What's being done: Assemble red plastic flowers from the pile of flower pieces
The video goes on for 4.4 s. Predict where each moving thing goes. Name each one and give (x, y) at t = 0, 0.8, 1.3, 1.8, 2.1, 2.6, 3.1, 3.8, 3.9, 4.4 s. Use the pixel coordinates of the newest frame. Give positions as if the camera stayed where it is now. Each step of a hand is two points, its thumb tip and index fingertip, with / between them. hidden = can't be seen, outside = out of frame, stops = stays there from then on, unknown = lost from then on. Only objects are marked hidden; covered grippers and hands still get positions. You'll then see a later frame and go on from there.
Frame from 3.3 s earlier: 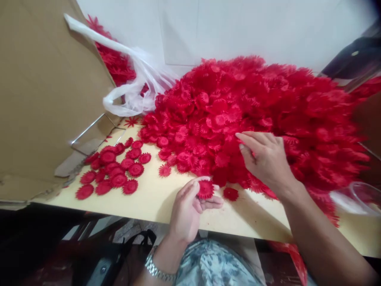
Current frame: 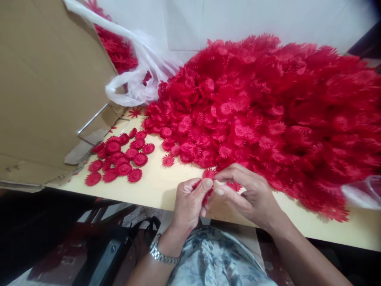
red flower piece stack: (208, 193) (210, 191) (214, 193) (214, 194) (217, 196) (209, 189) (205, 184) (214, 186) (216, 186) (219, 187)
thin red flower piece: hidden hidden (217, 181) (220, 183) (231, 172) (240, 159) (247, 164) hidden hidden hidden
left hand: (213, 177)/(210, 196) (212, 185)/(219, 199) (213, 188)/(216, 204) (214, 188)/(212, 204) (218, 190)/(216, 208) (206, 182)/(207, 200) (206, 176)/(208, 191) (219, 174)/(217, 186) (218, 175)/(217, 190) (215, 183)/(214, 200)
right hand: (217, 187)/(216, 183) (212, 191)/(213, 187) (221, 179)/(220, 192) (216, 191)/(217, 194) (229, 173)/(228, 180) (240, 160)/(242, 170) (241, 164)/(244, 176) (214, 183)/(214, 175) (209, 188)/(212, 180) (220, 177)/(214, 184)

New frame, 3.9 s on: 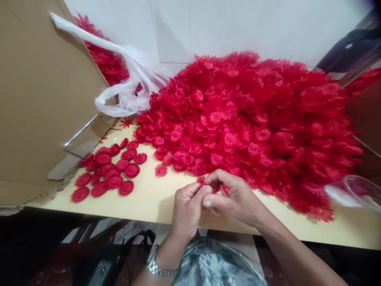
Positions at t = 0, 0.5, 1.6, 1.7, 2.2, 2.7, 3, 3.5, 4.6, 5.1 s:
red flower piece stack: (208, 195) (211, 197) (211, 193) (213, 190) (213, 195) (208, 193) (210, 197) (191, 193) (199, 194) (207, 203)
left hand: (210, 184)/(210, 200) (207, 193)/(207, 209) (205, 191)/(208, 206) (210, 194)/(212, 199) (210, 190)/(209, 197) (210, 196)/(209, 197) (211, 196)/(209, 198) (195, 189)/(191, 195) (202, 184)/(197, 200) (205, 195)/(204, 210)
right hand: (202, 199)/(205, 190) (212, 186)/(207, 193) (215, 185)/(215, 193) (217, 183)/(219, 193) (217, 186)/(217, 193) (215, 193)/(211, 198) (219, 189)/(220, 197) (247, 152)/(245, 160) (219, 184)/(212, 183) (214, 189)/(216, 197)

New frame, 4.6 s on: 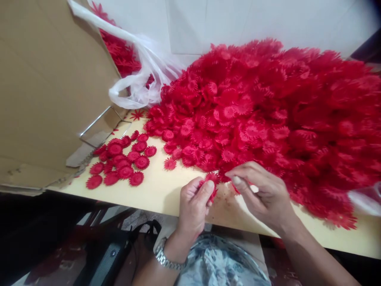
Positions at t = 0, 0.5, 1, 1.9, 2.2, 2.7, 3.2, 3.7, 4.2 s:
red flower piece stack: (210, 189) (218, 199) (211, 196) (214, 201) (217, 204) (219, 196) (214, 195) (219, 192) (229, 178)
left hand: (213, 180)/(207, 195) (216, 191)/(214, 206) (216, 190)/(215, 202) (217, 187)/(211, 205) (215, 190)/(215, 208) (216, 189)/(217, 199) (215, 187)/(210, 204) (218, 189)/(216, 205) (229, 180)/(229, 186)
right hand: (231, 180)/(224, 179) (226, 185)/(227, 194) (270, 142)/(267, 149) (229, 186)/(226, 188) (221, 198)/(222, 204) (275, 143)/(272, 150) (243, 171)/(236, 171) (225, 188)/(221, 195) (239, 179)/(233, 181)

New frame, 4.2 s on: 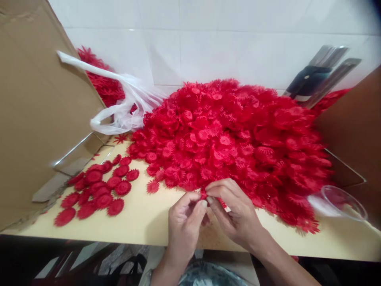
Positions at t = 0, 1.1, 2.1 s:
red flower piece stack: (204, 198) (218, 196) (181, 187)
left hand: (205, 199)/(206, 205) (201, 192)/(213, 194) (187, 185)/(186, 187)
right hand: (212, 199)/(207, 201) (222, 191)/(220, 198) (252, 159)/(249, 163)

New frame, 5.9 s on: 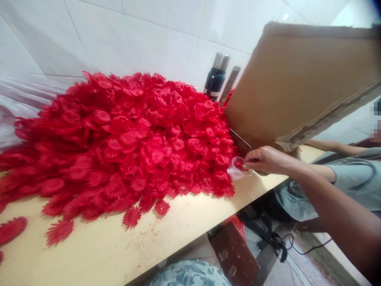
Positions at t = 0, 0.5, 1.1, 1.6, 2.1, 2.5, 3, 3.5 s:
right hand: (244, 165)/(248, 171) (245, 162)/(247, 168) (217, 170)/(223, 182) (166, 199)/(170, 209) (101, 185)/(95, 167) outside/(32, 204) (33, 277)/(54, 195) (64, 254)/(62, 186)

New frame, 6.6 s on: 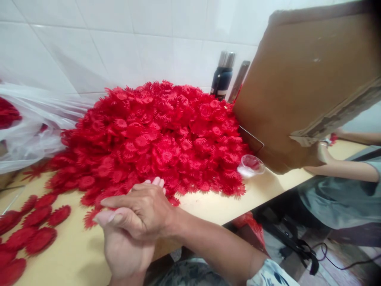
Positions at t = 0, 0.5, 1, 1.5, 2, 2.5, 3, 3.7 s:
red flower piece stack: hidden hidden hidden hidden (130, 217) (134, 227) (148, 230) (141, 221)
right hand: (101, 224)/(100, 208) (93, 248)/(93, 184) (76, 279)/(78, 198) outside/(64, 210) (141, 182)/(136, 176) (161, 200)/(153, 197) (145, 223)/(147, 222) (162, 163)/(158, 156)

